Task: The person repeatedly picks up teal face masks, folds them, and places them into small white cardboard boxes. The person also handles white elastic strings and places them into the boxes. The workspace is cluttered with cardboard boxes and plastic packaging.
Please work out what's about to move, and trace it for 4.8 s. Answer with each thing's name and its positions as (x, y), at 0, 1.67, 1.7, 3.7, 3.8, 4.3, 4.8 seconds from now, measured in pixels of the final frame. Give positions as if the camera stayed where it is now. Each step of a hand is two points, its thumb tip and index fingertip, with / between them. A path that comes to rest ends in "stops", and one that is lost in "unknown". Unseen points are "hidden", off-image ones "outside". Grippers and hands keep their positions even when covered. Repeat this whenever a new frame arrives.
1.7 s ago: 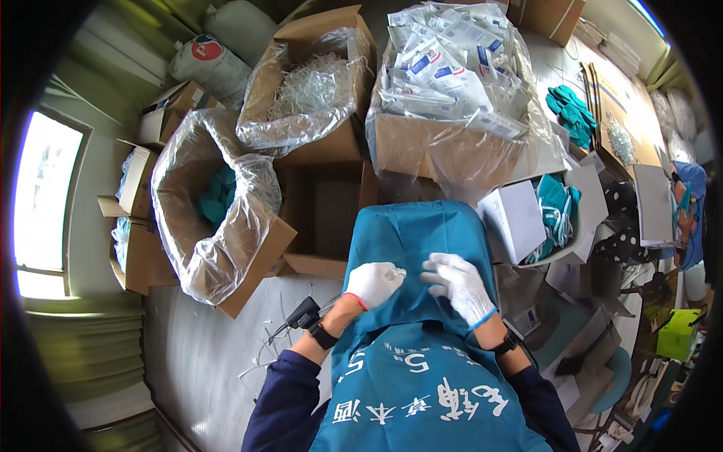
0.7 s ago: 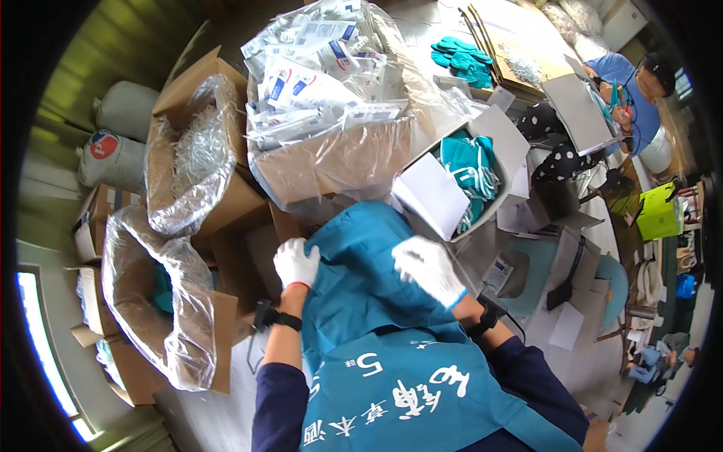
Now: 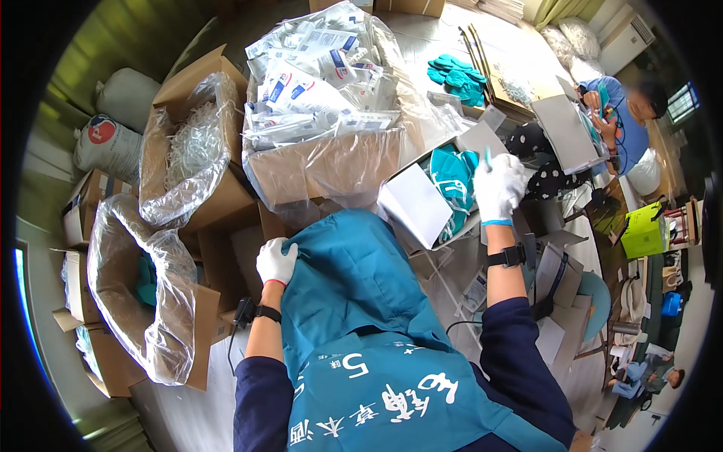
teal face mask: (488, 160) (393, 248) (392, 248) (332, 237) (319, 236) (325, 242) (352, 258)
left hand: (295, 245)/(286, 241) (380, 228)/(381, 217) (376, 229)/(378, 221) (330, 247)/(327, 234) (313, 243)/(310, 230) (316, 246)/(318, 236) (365, 273)/(360, 249)
right hand: (481, 162)/(492, 168) (417, 229)/(414, 215) (413, 230)/(412, 215) (360, 257)/(366, 218) (352, 272)/(356, 253) (365, 270)/(367, 258) (377, 241)/(357, 235)

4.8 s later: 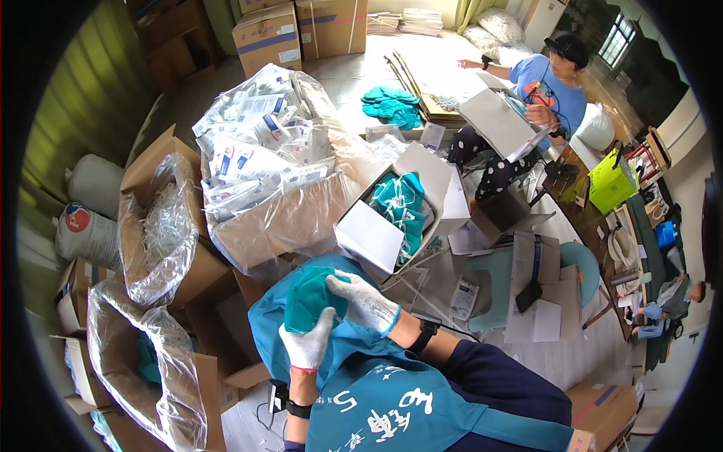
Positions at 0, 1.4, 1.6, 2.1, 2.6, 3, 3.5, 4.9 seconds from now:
teal face mask: (313, 298) (283, 303) (274, 311) (262, 345) (280, 297) (279, 309) (281, 297) (178, 360)
white elastic strings: hidden (294, 250) (276, 239) (308, 176) (301, 269) (299, 283) (301, 282) (328, 267)
left hand: (327, 308)/(318, 289) (292, 299)/(292, 297) (281, 310)/(297, 326) (265, 350)/(286, 374) (282, 316)/(315, 317) (268, 305)/(266, 300) (288, 295)/(286, 296) (182, 370)/(183, 368)
right hand: (329, 278)/(313, 278) (296, 243)/(287, 249) (275, 234)/(267, 247) (303, 184)/(303, 191) (299, 292)/(294, 292) (305, 296)/(302, 295) (294, 273)/(298, 277) (331, 268)/(330, 271)

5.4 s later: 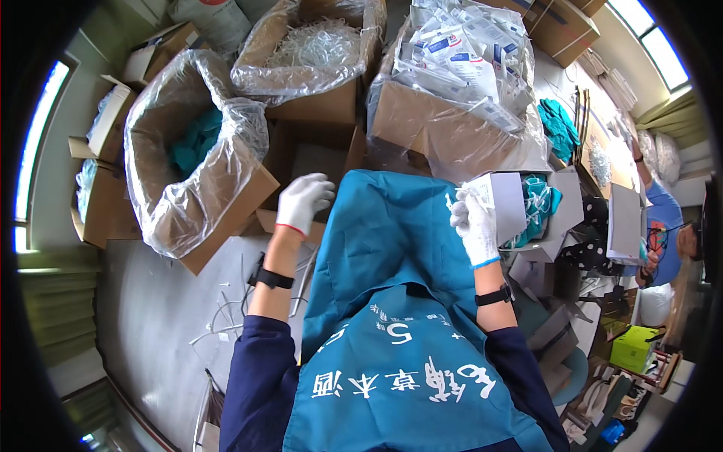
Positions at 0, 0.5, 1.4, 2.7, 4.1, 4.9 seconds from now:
white elastic strings: (456, 203) (471, 225) (471, 215) (503, 249) (457, 247) (503, 285)
left hand: (316, 183)/(322, 176) (447, 242)/(464, 206) (443, 235)/(435, 249) (455, 208)/(463, 224) (458, 276)/(451, 275) (279, 196)/(284, 209)
right hand: (472, 194)/(460, 196) (493, 199)/(479, 196) (477, 201)/(463, 199) (535, 192)/(538, 219) (464, 248)/(466, 256) (496, 305)/(491, 303)

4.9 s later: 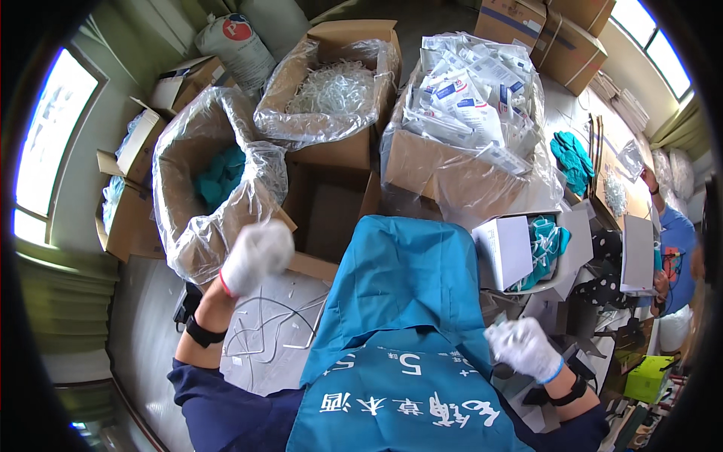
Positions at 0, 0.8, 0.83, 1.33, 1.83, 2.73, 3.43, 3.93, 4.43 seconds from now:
white elastic strings: (498, 329) (432, 275) (427, 274) (343, 145) hidden hidden hidden hidden hidden
teal face mask: hidden hidden hidden hidden hidden (546, 231) (565, 224) (430, 196) (420, 207)
teal face mask: hidden hidden hidden hidden hidden hidden (564, 255) (501, 235) (489, 267)
white elastic strings: hidden hidden hidden hidden hidden hidden hidden (475, 203) (444, 247)
left hand: (290, 244)/(295, 256) (422, 289)/(420, 275) (419, 287)/(417, 275) (341, 144)/(348, 150) (372, 221)/(373, 216) (380, 264)/(385, 258) (411, 251)/(409, 239) (419, 210)/(419, 208) (406, 215)/(406, 209)
right hand: (490, 347)/(486, 346) (429, 274)/(421, 271) (427, 275)/(418, 271) (468, 290)/(455, 291) (472, 298)/(460, 298) (544, 234)/(558, 238) (578, 250)/(577, 233) (516, 251)/(512, 235) (515, 246)/(503, 247)

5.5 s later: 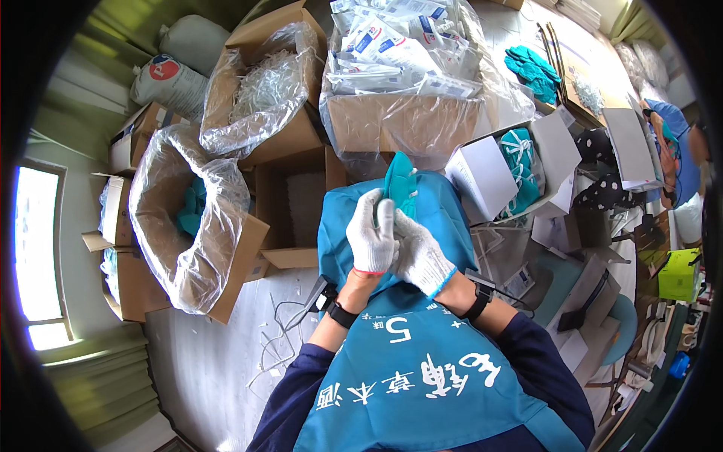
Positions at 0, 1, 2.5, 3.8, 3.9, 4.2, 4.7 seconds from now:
teal face mask: (398, 184) (392, 187) (338, 203) (387, 219) (389, 222) (371, 229) (317, 223)
teal face mask: (408, 194) (422, 186) (362, 207) (391, 221) (392, 224) (375, 231) (321, 223)
white elastic strings: hidden (421, 239) (393, 141) (395, 188) (395, 188) (368, 184) (430, 204)
left hand: (389, 203)/(382, 192) (404, 198)/(402, 185) (333, 221)/(351, 250) (391, 230)/(391, 230) (393, 235)/(392, 236) (381, 242)/(381, 247) (312, 232)/(310, 230)
right hand: (399, 209)/(380, 214) (424, 199)/(419, 201) (402, 123)/(388, 131) (393, 179)/(391, 183) (393, 178)/(390, 183) (376, 170)/(368, 179) (438, 198)/(434, 194)

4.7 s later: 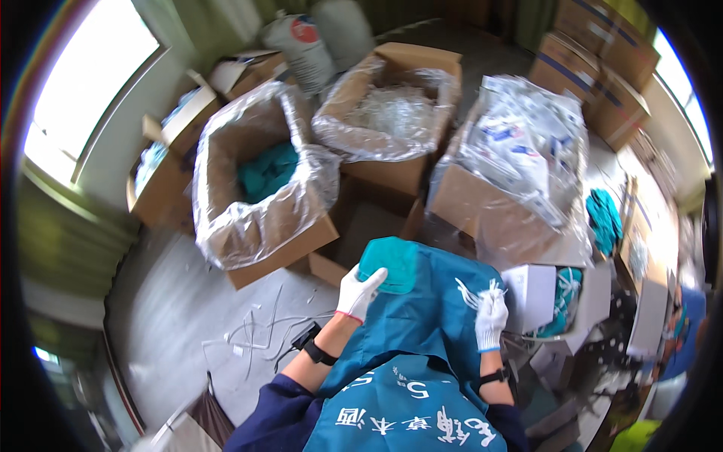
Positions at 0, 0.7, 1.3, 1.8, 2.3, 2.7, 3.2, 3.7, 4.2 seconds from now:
white elastic strings: (478, 295) (481, 292) (490, 294) (500, 285) (495, 278) (451, 367) (551, 327) (519, 328) (504, 321)
left hand: (382, 270)/(379, 267) (352, 243)/(356, 240) (472, 301)/(475, 281) (468, 301)/(466, 315) (471, 311)/(461, 323) (433, 375)/(424, 375) (385, 224)/(375, 237) (500, 306)/(501, 338) (494, 315)/(493, 329)
right hand: (488, 294)/(485, 289) (496, 283)/(493, 278) (513, 275)/(499, 269) (515, 276)/(506, 268) (490, 291)/(487, 293) (440, 385)/(440, 388) (560, 312)/(553, 327) (562, 278)/(560, 306) (543, 280)/(540, 308)

